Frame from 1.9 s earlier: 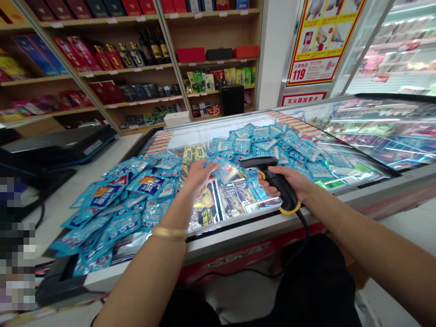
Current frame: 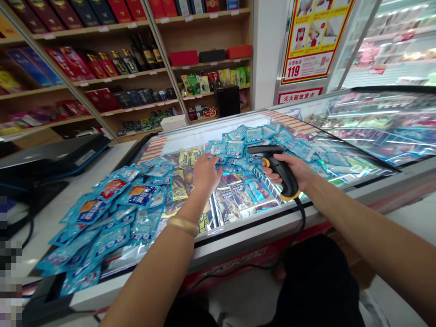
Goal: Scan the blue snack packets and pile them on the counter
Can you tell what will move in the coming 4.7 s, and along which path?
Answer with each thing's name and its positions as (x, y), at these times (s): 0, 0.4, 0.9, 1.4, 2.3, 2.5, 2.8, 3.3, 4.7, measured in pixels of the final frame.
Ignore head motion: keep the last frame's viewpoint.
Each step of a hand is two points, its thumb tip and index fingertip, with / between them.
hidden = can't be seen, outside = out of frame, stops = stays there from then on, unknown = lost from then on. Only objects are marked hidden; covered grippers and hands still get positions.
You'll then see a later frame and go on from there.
black and yellow barcode scanner: (279, 166) (279, 170) (277, 174) (277, 176) (211, 185) (213, 186) (227, 175) (278, 160) (267, 175)
blue snack packet: (225, 163) (221, 166) (223, 172) (224, 170) (103, 197) (104, 199) (103, 197) stops
blue snack packet with red label: hidden hidden hidden hidden hidden hidden hidden (226, 160) (209, 175)
left hand: (219, 167)/(221, 161) (208, 160)/(211, 157) (215, 164)/(212, 161) (218, 165)/(215, 158) (116, 192)/(116, 190) (116, 195)/(121, 192) (133, 178)/(139, 174) (227, 157)/(222, 157) (209, 164)/(203, 162)
right hand: (272, 158)/(267, 163) (270, 161)/(266, 164) (270, 167)/(264, 173) (268, 169)/(264, 175) (200, 178)/(199, 186) (202, 180)/(200, 187) (219, 167)/(216, 172) (270, 150)/(266, 155) (258, 168)/(255, 175)

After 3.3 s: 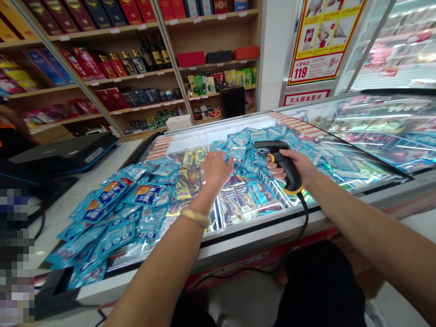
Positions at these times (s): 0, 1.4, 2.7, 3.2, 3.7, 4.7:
black and yellow barcode scanner: (284, 163) (272, 178) (210, 191) (240, 169) (268, 167) (262, 175)
blue snack packet with red label: (230, 161) (213, 176) (116, 197) (110, 189) stops
blue snack packet: hidden hidden hidden hidden (227, 160) (208, 173)
left hand: (231, 158)/(227, 158) (214, 164)/(208, 162) (130, 195)/(128, 190) (162, 170)/(164, 165) (229, 161)/(225, 150) (205, 166)/(206, 162)
right hand: (275, 152)/(271, 157) (263, 171)/(260, 178) (198, 183)/(196, 190) (230, 161)/(227, 166) (259, 157)/(256, 162) (253, 168)/(250, 174)

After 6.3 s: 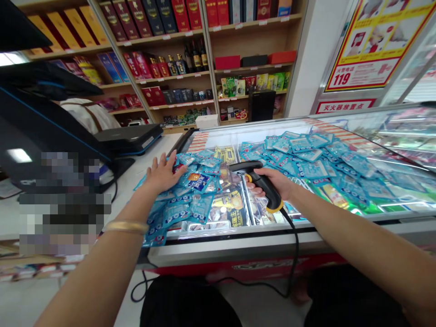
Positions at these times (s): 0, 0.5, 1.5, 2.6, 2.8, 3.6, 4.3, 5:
black and yellow barcode scanner: (262, 182) (305, 166) (339, 172) (296, 180) (288, 177) (264, 183) (322, 175) (321, 178)
blue snack packet: hidden (256, 155) (275, 163) (234, 154) (226, 152) (186, 188) (181, 191) (181, 191)
left hand: (185, 166)/(173, 153) (235, 154)/(231, 146) (274, 168)/(263, 157) unknown
right hand: (252, 172)/(248, 179) (297, 156)/(291, 161) (332, 161)/(324, 164) (286, 171)/(283, 177) (277, 168)/(274, 173) (254, 173)/(252, 178) (313, 165)/(307, 169) (314, 169)/(307, 173)

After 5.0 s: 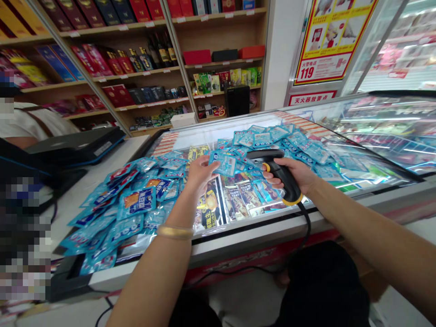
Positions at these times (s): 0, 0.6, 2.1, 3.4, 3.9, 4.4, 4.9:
black and yellow barcode scanner: (280, 171) (278, 177) (240, 177) (280, 169) (279, 171) (272, 174) (229, 188)
blue snack packet: (223, 163) (221, 169) (112, 213) (106, 219) stops
blue snack packet with red label: hidden hidden hidden (226, 158) (226, 156) (216, 152) (129, 196)
left hand: (223, 163)/(215, 159) (220, 161)/(215, 158) (155, 191)/(153, 175) (220, 152)/(217, 149) (219, 149)/(216, 146) (205, 146)/(203, 142) (133, 196)/(140, 192)
right hand: (273, 163)/(269, 168) (270, 169)/(266, 176) (231, 168)/(228, 174) (272, 161)/(267, 167) (270, 163)/(266, 171) (265, 166)/(259, 171) (220, 181)/(217, 187)

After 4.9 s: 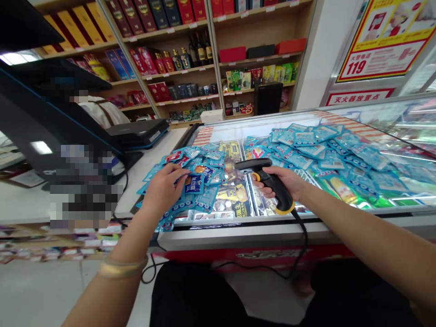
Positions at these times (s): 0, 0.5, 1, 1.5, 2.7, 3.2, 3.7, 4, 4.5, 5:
black and yellow barcode scanner: (270, 180) (279, 175) (336, 170) (330, 171) (331, 172) (331, 174) (330, 175) (310, 173) (268, 180) (280, 174)
blue snack packet: hidden hidden (266, 157) (265, 156) (265, 161) (264, 157) (263, 157) (240, 143) (180, 176) (178, 167)
left hand: (186, 175)/(189, 173) (208, 168)/(210, 167) (270, 160)/(258, 157) (272, 159)/(257, 155) (268, 170)/(256, 155) (268, 155)/(259, 151) (266, 154)/(262, 151) (237, 148)/(240, 139) (188, 180)/(187, 173) (202, 166)/(200, 162)
right hand: (261, 172)/(257, 178) (271, 165)/(266, 171) (328, 160)/(320, 163) (322, 161)/(314, 164) (323, 162)/(316, 166) (323, 164)/(315, 168) (321, 165)/(315, 170) (301, 163)/(294, 168) (260, 171)/(256, 177) (272, 165)/(266, 171)

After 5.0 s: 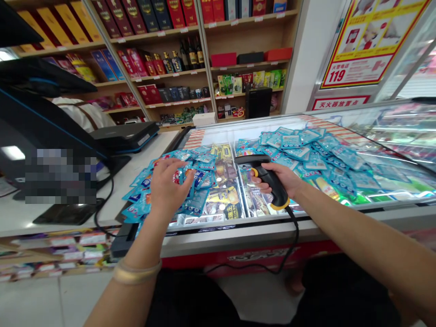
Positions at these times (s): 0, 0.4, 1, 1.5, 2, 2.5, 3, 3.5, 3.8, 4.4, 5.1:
black and yellow barcode scanner: (268, 176) (329, 169) (332, 169) (330, 171) (326, 178) (325, 175) (262, 172) (251, 181) (270, 169) (315, 165) (315, 168)
blue snack packet with red label: hidden (270, 154) (270, 157) (268, 157) (268, 160) (265, 159) (172, 150) (169, 174) (163, 176) stops
blue snack packet: hidden hidden hidden hidden hidden hidden hidden hidden hidden (262, 160) (253, 155)
left hand: (192, 170)/(190, 166) (267, 157)/(261, 156) (274, 163)/(263, 159) (256, 151)/(256, 152) (256, 150)/(257, 151) (252, 148)/(253, 149) (166, 146)/(167, 147) (173, 172)/(178, 171) (202, 157)/(205, 155) (274, 156)/(267, 160) (240, 148)/(241, 148)
right hand: (260, 168)/(255, 173) (322, 160)/(315, 164) (324, 160)/(317, 163) (324, 163)/(317, 165) (319, 170)/(312, 174) (317, 166)/(310, 170) (253, 164)/(250, 168) (241, 173)/(238, 178) (263, 160)/(259, 165) (309, 156)/(303, 160) (308, 160)/(300, 164)

